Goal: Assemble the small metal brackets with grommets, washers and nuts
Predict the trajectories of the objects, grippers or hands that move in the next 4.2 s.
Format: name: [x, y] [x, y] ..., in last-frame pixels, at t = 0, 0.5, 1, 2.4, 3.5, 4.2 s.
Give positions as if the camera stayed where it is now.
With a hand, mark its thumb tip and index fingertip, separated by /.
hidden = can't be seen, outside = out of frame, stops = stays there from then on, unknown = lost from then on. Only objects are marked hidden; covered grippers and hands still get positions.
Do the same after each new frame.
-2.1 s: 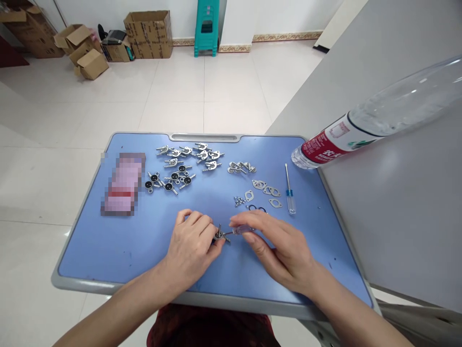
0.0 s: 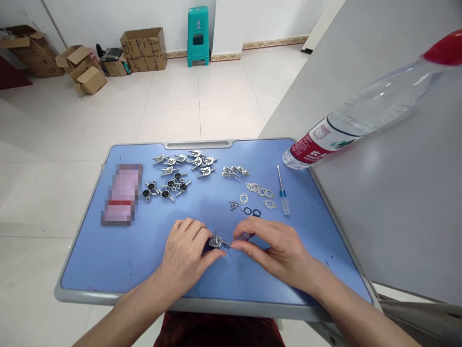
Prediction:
small screwdriver with clear purple handle: [242, 237] [229, 227] [256, 218] [255, 217] hidden hidden
left hand: [225, 248]/[212, 240] [220, 256]/[209, 269] [210, 243]/[223, 236] [218, 238]/[219, 238] stops
right hand: [234, 242]/[237, 243] [231, 230]/[226, 228] [259, 210]/[254, 207] [252, 214]/[247, 212] [244, 209]/[243, 211] [230, 235]/[223, 240]

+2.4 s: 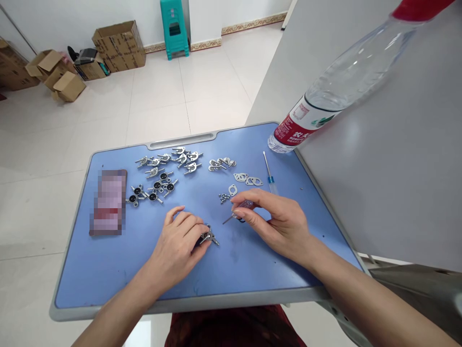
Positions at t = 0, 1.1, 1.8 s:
right hand: [236, 208]/[232, 206] [234, 202]/[233, 204] [219, 231]/[214, 237]

